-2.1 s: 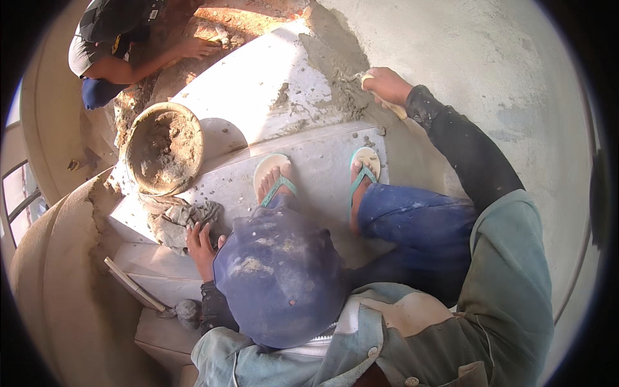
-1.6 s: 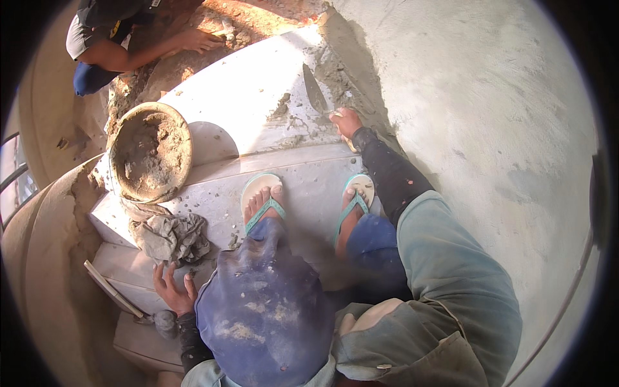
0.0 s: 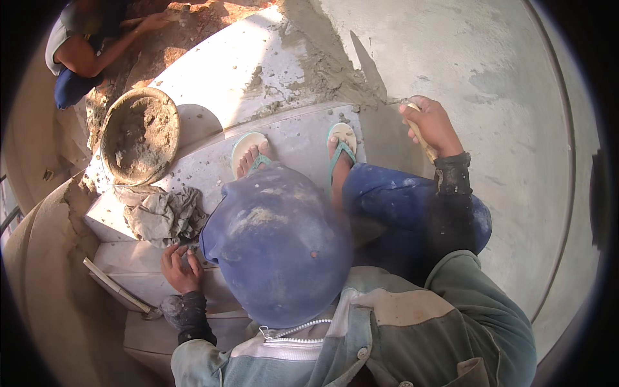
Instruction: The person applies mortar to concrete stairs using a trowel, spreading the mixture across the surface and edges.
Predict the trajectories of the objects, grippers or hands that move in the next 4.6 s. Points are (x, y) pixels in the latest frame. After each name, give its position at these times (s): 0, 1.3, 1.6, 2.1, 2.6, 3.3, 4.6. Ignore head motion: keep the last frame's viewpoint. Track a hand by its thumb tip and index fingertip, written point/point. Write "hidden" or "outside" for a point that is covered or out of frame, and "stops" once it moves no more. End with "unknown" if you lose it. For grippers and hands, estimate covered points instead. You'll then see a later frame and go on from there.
wooden-handled trowel: (389, 99) (322, 119) (372, 80) (365, 54) (251, 113) (225, 59) (254, 111)
round mortar bowl: (139, 136) (139, 136) (139, 136) (139, 136) (149, 129) (223, 77) (228, 76)
left hand: (187, 254)/(183, 251) (178, 254)/(180, 250) (176, 256)/(176, 250) (101, 180)/(101, 182) (96, 167)/(103, 165) (190, 62)/(192, 66) (201, 49)/(204, 67)
right hand: (403, 109)/(403, 112) (337, 120)/(337, 125) (373, 76)/(373, 86) (367, 56)/(368, 59) (276, 132)/(280, 127) (241, 80)/(244, 78) (255, 115)/(261, 117)

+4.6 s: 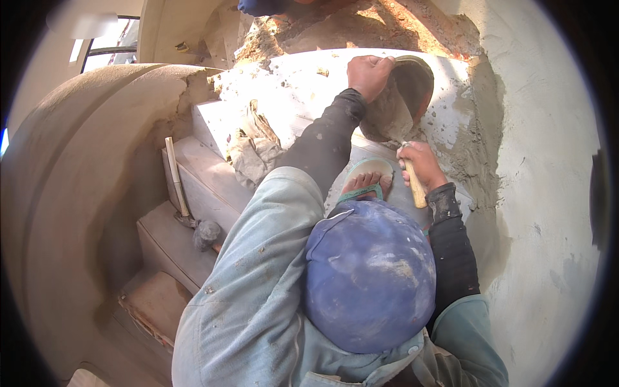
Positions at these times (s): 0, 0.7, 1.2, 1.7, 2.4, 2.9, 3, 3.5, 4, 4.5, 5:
wooden-handled trowel: (399, 145) (476, 210) (474, 192) (476, 211) (483, 212) (480, 232) (468, 233) (473, 245) (475, 244) (474, 193) (482, 189)
left hand: (390, 58)/(383, 74) (390, 51)/(381, 61) (391, 53)/(382, 58) (398, 53)/(388, 58) (393, 51)/(385, 56) (392, 47)/(383, 55) stops
right hand: (399, 149)/(401, 154) (479, 206)/(472, 211) (465, 195)/(463, 198) (467, 213)/(477, 218) (475, 220)/(480, 223) (474, 234)/(479, 245) (460, 238)/(457, 246) (461, 248)/(467, 255) (466, 246)/(476, 253) (473, 203)/(478, 206) (481, 197)/(488, 201)

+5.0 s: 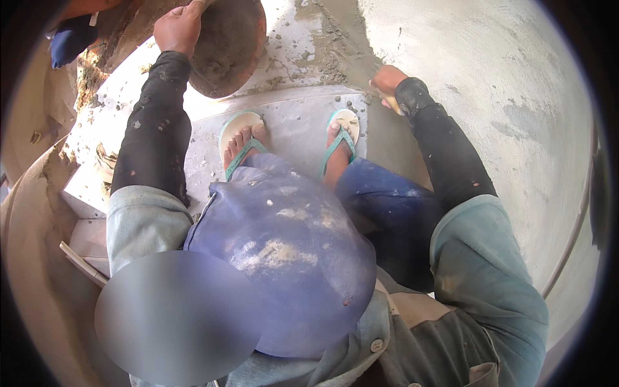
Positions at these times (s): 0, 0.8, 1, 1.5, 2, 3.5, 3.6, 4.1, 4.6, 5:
wooden-handled trowel: (370, 81) (363, 82) (357, 80) (328, 52) (235, 68) (361, 69) (363, 70) (352, 79) (372, 92) (362, 82)
round mortar bowl: (225, 45) (235, 40) (225, 45) (229, 40) (228, 41) (235, 34) (230, 36) (227, 37) (229, 37) (234, 32)
left hand: (198, 0)/(194, 14) outside/(207, 6) outside/(200, 13) outside/(197, 13) outside/(198, 13) outside/(208, 5) outside/(203, 7) outside/(198, 8) outside/(203, 3) outside
right hand: (372, 89)/(383, 89) (361, 93)/(368, 97) (355, 82)/(360, 87) (347, 68)/(352, 74) (243, 91)/(252, 92) (354, 79)/(361, 86) (356, 75)/(360, 83) (349, 91)/(351, 98) (372, 96)/(376, 102) (357, 91)/(361, 90)

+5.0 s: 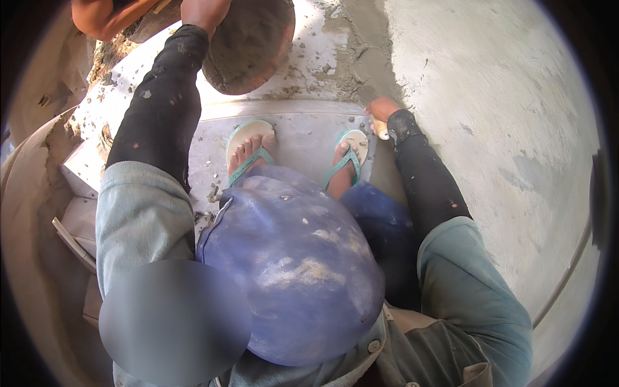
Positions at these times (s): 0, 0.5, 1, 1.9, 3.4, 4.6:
wooden-handled trowel: (369, 102) (384, 94) (363, 90) (360, 85) (345, 30) (344, 33)
left hand: outside outside/(224, 3) outside/(218, 6) outside/(209, 13) outside/(214, 11) outside/(206, 14)
right hand: (364, 110)/(368, 109) (381, 92)/(384, 100) (362, 107)/(362, 107) (352, 93)/(356, 99) (340, 31)/(342, 40) (337, 38)/(342, 44)

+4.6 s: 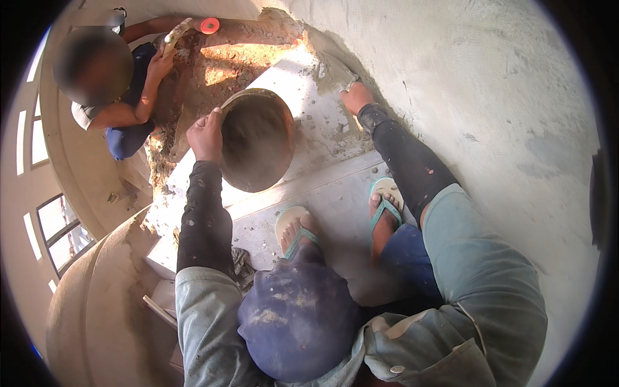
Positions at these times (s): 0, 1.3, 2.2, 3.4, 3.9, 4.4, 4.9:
wooden-handled trowel: (345, 83) (335, 66) (354, 86) (313, 35) (356, 73) (353, 71) (353, 66)
left hand: (216, 108)/(216, 128) (212, 112)/(215, 127) (215, 109)/(217, 128) (225, 103)/(226, 110) (223, 102)/(224, 110) (215, 109)/(219, 120) (211, 110)/(213, 124)
right hand: (340, 92)/(350, 94) (330, 74)/(341, 75) (350, 99)/(363, 94) (319, 19)/(320, 16) (389, 63)/(389, 60) (347, 76)/(358, 79) (345, 65)/(353, 72)

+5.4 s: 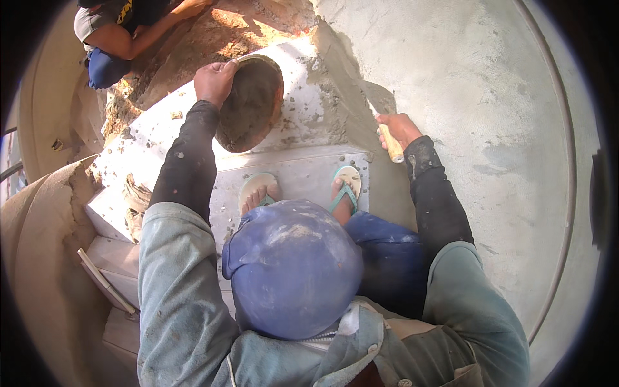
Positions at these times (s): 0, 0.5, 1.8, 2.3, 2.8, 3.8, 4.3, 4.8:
wooden-handled trowel: (383, 118) (366, 134) (369, 119) (386, 140) (385, 144) (379, 161) (388, 173) (377, 180)
right hand: (376, 117)/(378, 124) (358, 139)/(362, 146) (362, 124)/(366, 131) (377, 146)/(380, 151) (377, 154)/(388, 154) (375, 162)/(378, 170) (383, 176)/(388, 185) (373, 184)/(375, 196)

